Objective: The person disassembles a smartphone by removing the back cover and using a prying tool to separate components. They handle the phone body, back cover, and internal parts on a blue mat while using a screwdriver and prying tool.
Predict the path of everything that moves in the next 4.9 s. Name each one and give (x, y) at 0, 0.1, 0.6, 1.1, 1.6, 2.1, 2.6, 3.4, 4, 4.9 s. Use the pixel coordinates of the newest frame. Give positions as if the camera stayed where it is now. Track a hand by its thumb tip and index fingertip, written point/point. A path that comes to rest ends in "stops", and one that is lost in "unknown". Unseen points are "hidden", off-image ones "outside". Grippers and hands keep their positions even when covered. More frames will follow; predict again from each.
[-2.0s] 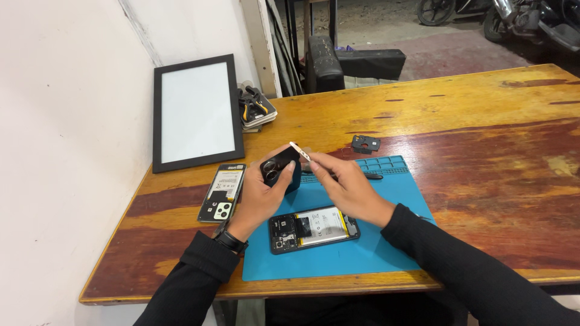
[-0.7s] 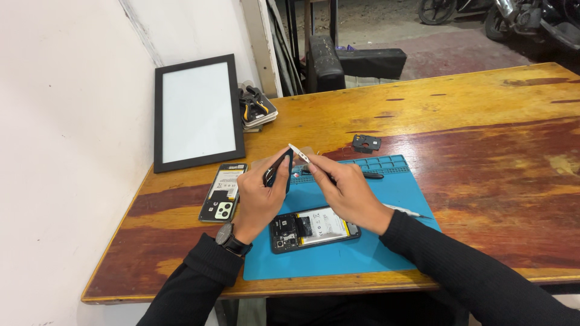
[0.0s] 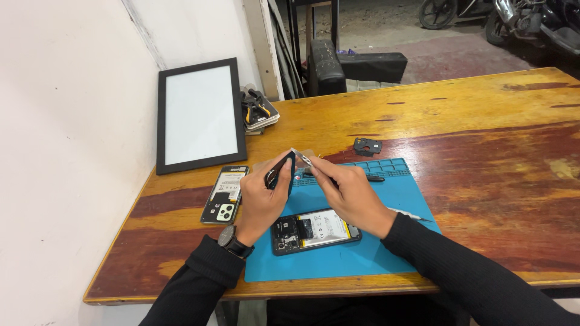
left hand: (290, 163)/(291, 150) (291, 162)/(290, 148) (291, 166)/(290, 151) (292, 167)/(289, 153) (293, 166)/(290, 153) (290, 162)/(292, 155) (282, 156)/(291, 158) (296, 172)/(296, 158) stops

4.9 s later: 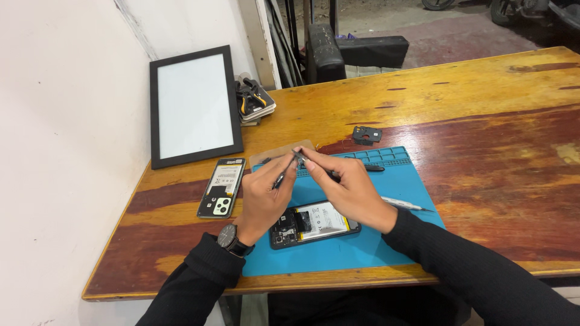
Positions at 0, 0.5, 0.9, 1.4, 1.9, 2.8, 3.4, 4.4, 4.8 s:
black phone back cover with grey inside: (284, 173) (284, 173) (285, 175) (284, 175) (280, 166) (286, 173) (277, 167) (294, 180) (296, 182)
metal blade prying tool: (304, 159) (305, 159) (306, 156) (305, 162) (318, 147) (339, 138) (318, 160) (303, 167) (303, 168)
left hand: (296, 164)/(295, 151) (296, 165)/(295, 151) (297, 166)/(296, 148) (295, 165)/(293, 151) (290, 158)/(296, 153) (296, 165)/(302, 164) (285, 152)/(294, 154) (306, 177)/(309, 183) (308, 179)/(311, 186)
right hand: (307, 166)/(299, 147) (308, 166)/(299, 150) (310, 162)/(299, 149) (307, 169)/(297, 149) (317, 151)/(308, 136) (331, 138)/(332, 148) (313, 166)/(313, 164) (316, 174)/(301, 158) (316, 175)/(303, 159)

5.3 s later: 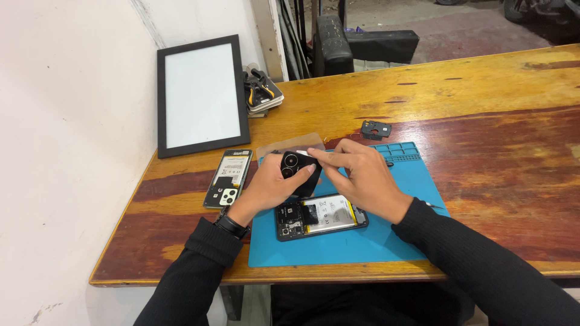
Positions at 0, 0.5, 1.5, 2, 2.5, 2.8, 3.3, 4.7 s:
black phone back cover with grey inside: (301, 173) (301, 173) (301, 173) (303, 175) (302, 174) (301, 173) (301, 173) (284, 153)
metal blade prying tool: (310, 156) (310, 155) (309, 156) (310, 155) (310, 156) (310, 156) (311, 156) (325, 161)
left hand: (313, 169)/(316, 171) (312, 168)/(316, 170) (312, 168)/(314, 177) (315, 171)/(317, 177) (314, 169)/(316, 174) (312, 168)/(315, 174) (312, 168)/(314, 174) (271, 132)/(275, 131)
right hand: (325, 166)/(311, 150) (325, 166)/(310, 150) (323, 168)/(307, 153) (325, 165)/(310, 149) (323, 165)/(312, 149) (323, 165)/(311, 149) (323, 165)/(311, 149) (318, 167)/(325, 167)

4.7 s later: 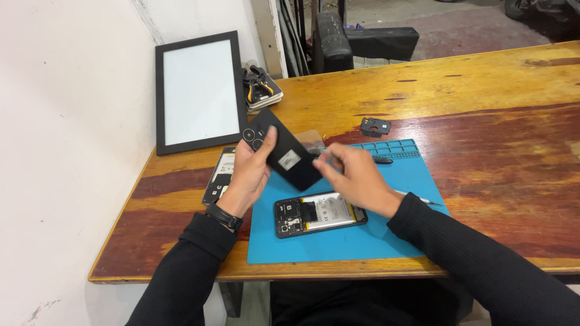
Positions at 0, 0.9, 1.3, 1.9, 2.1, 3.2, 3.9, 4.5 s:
black phone back cover with grey inside: (283, 151) (284, 174) (290, 178) (288, 187) (288, 189) (290, 190) (288, 190) (302, 191)
metal blade prying tool: (324, 158) (320, 165) (318, 162) (316, 170) (318, 173) (319, 172) (322, 186) (323, 172)
left hand: (270, 130)/(274, 129) (248, 124)/(289, 125) (259, 125)/(296, 135) (279, 132)/(303, 146) (283, 136)/(302, 149) (305, 161)/(306, 153) (304, 161)/(305, 154) (315, 161)/(313, 160)
right hand: (317, 165)/(324, 165) (316, 170)/(319, 167) (320, 167)/(322, 163) (320, 171)/(322, 167) (322, 173)/(322, 170) (324, 173)/(326, 173) (327, 185)/(327, 182) (323, 175)/(346, 179)

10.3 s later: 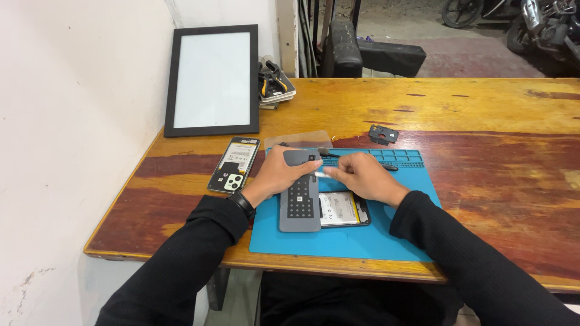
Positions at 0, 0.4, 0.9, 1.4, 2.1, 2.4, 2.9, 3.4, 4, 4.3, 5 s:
black phone back cover with grey inside: (300, 191) (302, 190) (304, 190) (305, 193) (304, 190) (301, 188) (300, 188) (301, 187) (303, 189) (297, 181) (295, 180)
metal blade prying tool: (324, 175) (329, 160) (331, 156) (331, 156) (329, 157) (328, 157) (325, 156) (334, 150) (336, 144) (320, 175) (322, 179)
left hand: (319, 164)/(314, 168) (317, 159)/(316, 161) (320, 163)/(319, 156) (322, 166)/(319, 156) (317, 158)/(318, 153) (315, 154)/(314, 149) (313, 154)/(312, 150) (315, 152)/(312, 147) (316, 154)/(316, 150) (309, 146)/(307, 145) (306, 146)/(306, 145)
right hand: (320, 170)/(345, 184) (329, 156)/(347, 170) (333, 161)/(346, 164) (331, 160)/(346, 166) (329, 161)/(341, 166) (330, 163)/(342, 166) (327, 161)/(342, 167) (334, 153)/(345, 157) (336, 149)/(347, 155) (327, 178)/(329, 182) (327, 181)/(335, 184)

